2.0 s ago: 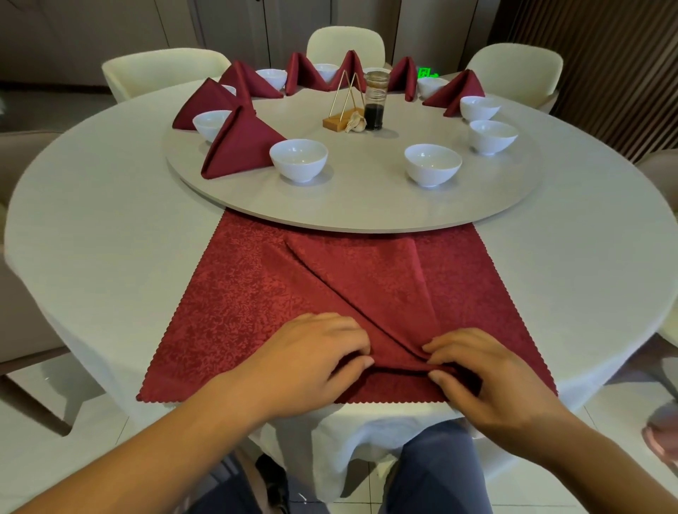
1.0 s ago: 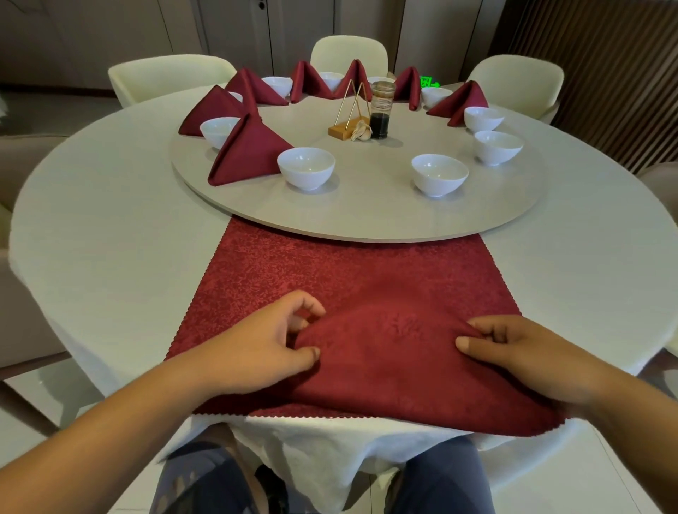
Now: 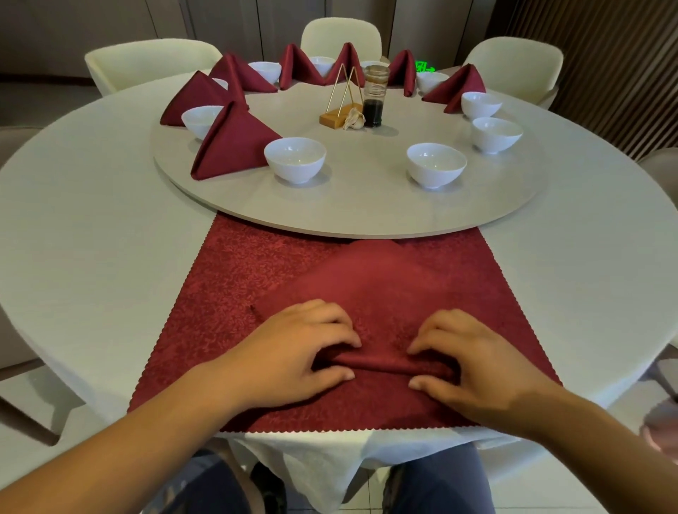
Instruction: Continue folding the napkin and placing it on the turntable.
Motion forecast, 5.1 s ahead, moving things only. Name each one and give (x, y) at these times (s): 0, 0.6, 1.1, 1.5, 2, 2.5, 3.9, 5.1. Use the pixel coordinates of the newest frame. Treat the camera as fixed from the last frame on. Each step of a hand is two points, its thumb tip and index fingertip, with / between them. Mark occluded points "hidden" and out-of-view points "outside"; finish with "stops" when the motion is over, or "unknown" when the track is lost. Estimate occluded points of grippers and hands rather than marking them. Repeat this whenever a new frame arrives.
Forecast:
dark red cloth napkin: (379, 313) (384, 306) (382, 297) (383, 295) (380, 297) (384, 303) (386, 339) (401, 347)
left hand: (355, 372)/(363, 345) (356, 347)/(356, 323) (344, 317)/(353, 306) (356, 299)/(325, 284) (358, 323)/(327, 306) (357, 325)/(341, 317) (362, 319)/(379, 317) (387, 365)/(389, 310)
right hand: (412, 384)/(407, 359) (421, 334)/(417, 326) (420, 312)/(419, 312) (432, 295)/(435, 296) (402, 312)/(421, 321) (415, 326)/(431, 337) (396, 314)/(430, 323) (463, 427)/(464, 368)

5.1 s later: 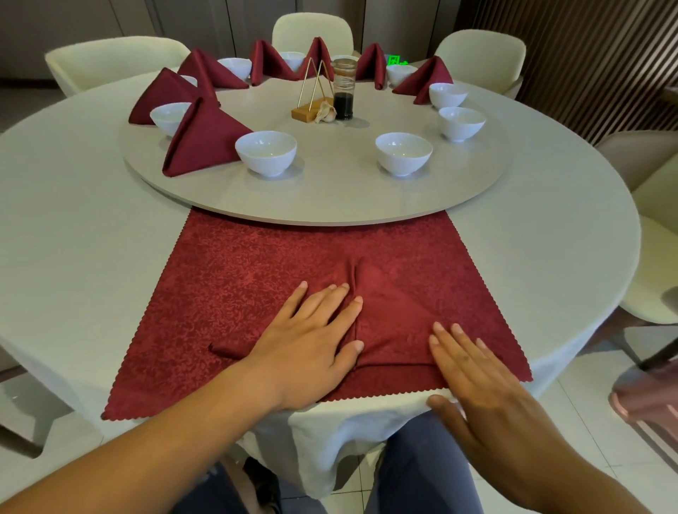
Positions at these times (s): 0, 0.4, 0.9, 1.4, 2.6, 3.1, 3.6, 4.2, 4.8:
dark red cloth napkin: (373, 323) (369, 322) (356, 312) (349, 316) (369, 312) (366, 319) (359, 307) (342, 311) (341, 330)
left hand: (360, 339)/(361, 290) (360, 335)/(350, 283) (335, 384)/(343, 338) (290, 355)/(283, 298) (348, 311)/(352, 306) (365, 370)/(366, 345) (377, 356)/(377, 345) (343, 329)/(354, 325) (318, 322)/(297, 265)
right hand: (431, 390)/(432, 339) (418, 377)/(415, 337) (363, 372)/(350, 353) (362, 371)/(348, 356) (365, 385)/(349, 353) (421, 360)/(416, 353) (413, 348)/(415, 350) (363, 333)/(358, 295) (368, 314)/(367, 322)

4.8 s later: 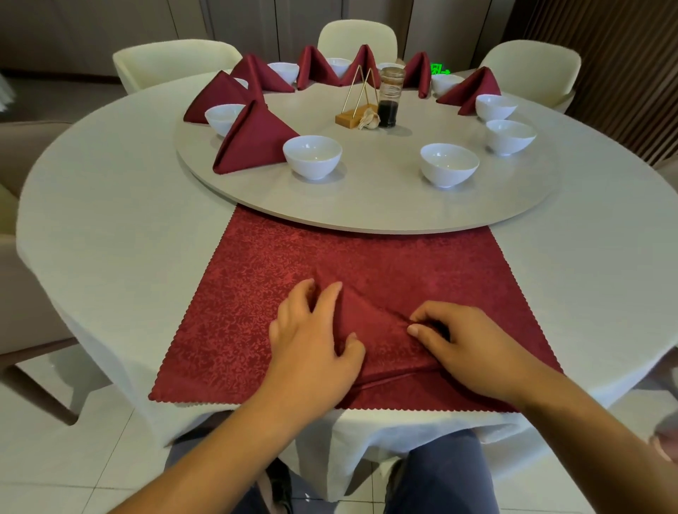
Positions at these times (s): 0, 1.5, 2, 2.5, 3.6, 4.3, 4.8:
dark red cloth napkin: (379, 339) (364, 294) (377, 337) (369, 334) (391, 287) (416, 167) (390, 136)
left hand: (357, 329)/(340, 271) (399, 366)/(416, 313) (369, 325)/(343, 271) (354, 314)/(344, 270) (345, 280)/(353, 248) (397, 264)/(386, 246) (393, 150)/(380, 138)
right hand: (408, 326)/(406, 334) (418, 384)/(411, 319) (411, 378)/(411, 330) (347, 435)/(344, 363) (401, 279)/(398, 292) (398, 252)/(397, 249) (396, 139)/(396, 138)

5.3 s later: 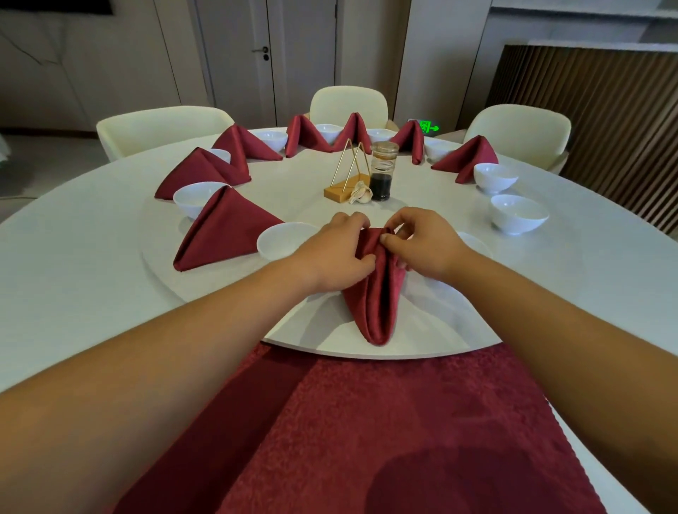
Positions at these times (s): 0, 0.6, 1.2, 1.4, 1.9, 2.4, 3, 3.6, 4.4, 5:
dark red cloth napkin: (375, 288) (370, 269) (371, 275) (214, 243) stops
dark red cloth napkin: (366, 429) (366, 429) (366, 429) (366, 429) (366, 429) (366, 429) (366, 429) (366, 429) (366, 429) outside
round pale turntable: (358, 215) (358, 215) (358, 215) (358, 215) (362, 221) (358, 223) (363, 226) (363, 234) (361, 254) (361, 254)
left hand: (375, 255)/(368, 224) (370, 343)/(357, 300) (382, 386)/(373, 323) (375, 390)/(364, 328) (355, 391)/(349, 330) (375, 398)/(390, 339) (366, 396)/(367, 346) (331, 387)/(318, 324) outside/(339, 457) outside/(341, 460)
right hand: (382, 236)/(385, 233) (379, 333)/(387, 304) (386, 368)/(380, 325) (387, 375)/(382, 326) (446, 364)/(452, 325) (415, 391)/(404, 335) (409, 397)/(407, 332) (402, 389)/(400, 329) outside outside

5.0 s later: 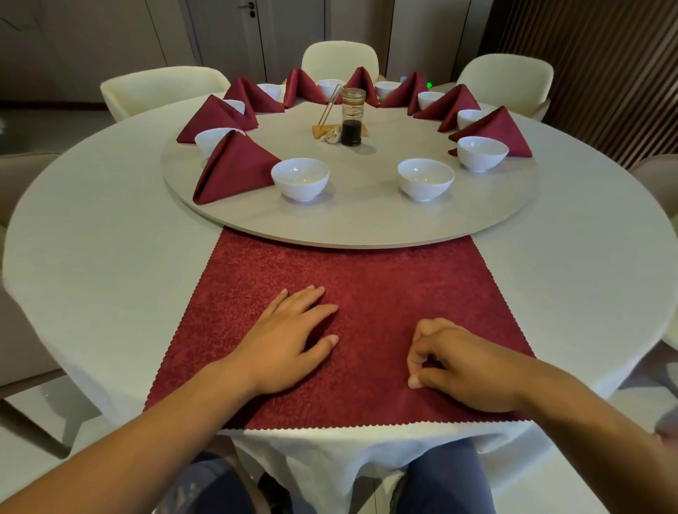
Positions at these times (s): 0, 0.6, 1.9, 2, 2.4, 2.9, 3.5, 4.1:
dark red cloth napkin: (355, 323) (380, 341) (359, 371) (360, 366) (358, 352) (355, 330) (360, 326) (366, 331)
left hand: (335, 337)/(339, 304) (369, 341)/(370, 346) (346, 363)/(324, 363) (335, 342)/(305, 349) (335, 312)/(290, 327) (322, 284)/(306, 281) (346, 314)/(342, 308) (363, 342)/(366, 307)
right hand: (405, 380)/(413, 384) (418, 348)/(410, 333) (386, 403)/(387, 369) (405, 386)/(410, 365) (397, 344)/(411, 350) (391, 286)/(390, 276) (367, 268)/(377, 273) (384, 267)/(375, 269)

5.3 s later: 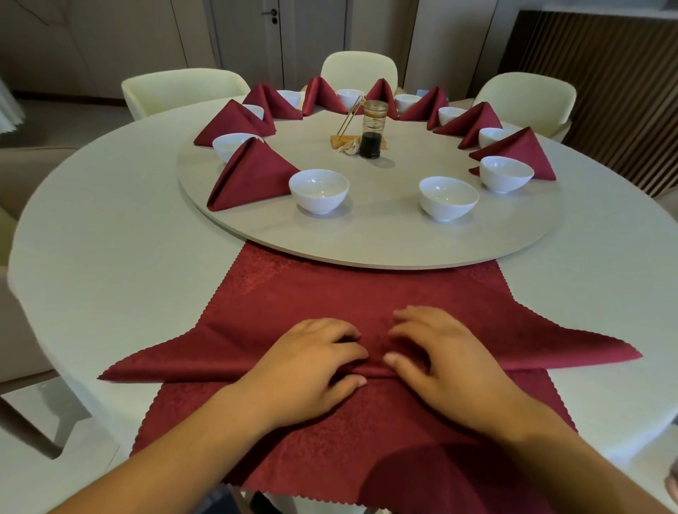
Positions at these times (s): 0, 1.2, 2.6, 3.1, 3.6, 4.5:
dark red cloth napkin: (373, 329) (377, 351) (376, 343) (367, 343) (381, 342) (347, 352)
left hand: (367, 380)/(367, 358) (368, 383)/(364, 328) (440, 369)/(445, 325) (459, 395)/(442, 330) (429, 381)/(433, 344) (286, 385)/(278, 323)
right hand: (389, 356)/(388, 337) (399, 394)/(393, 337) (452, 395)/(444, 337) (598, 408)/(581, 354) (433, 395)/(423, 385) (305, 383)/(311, 328)

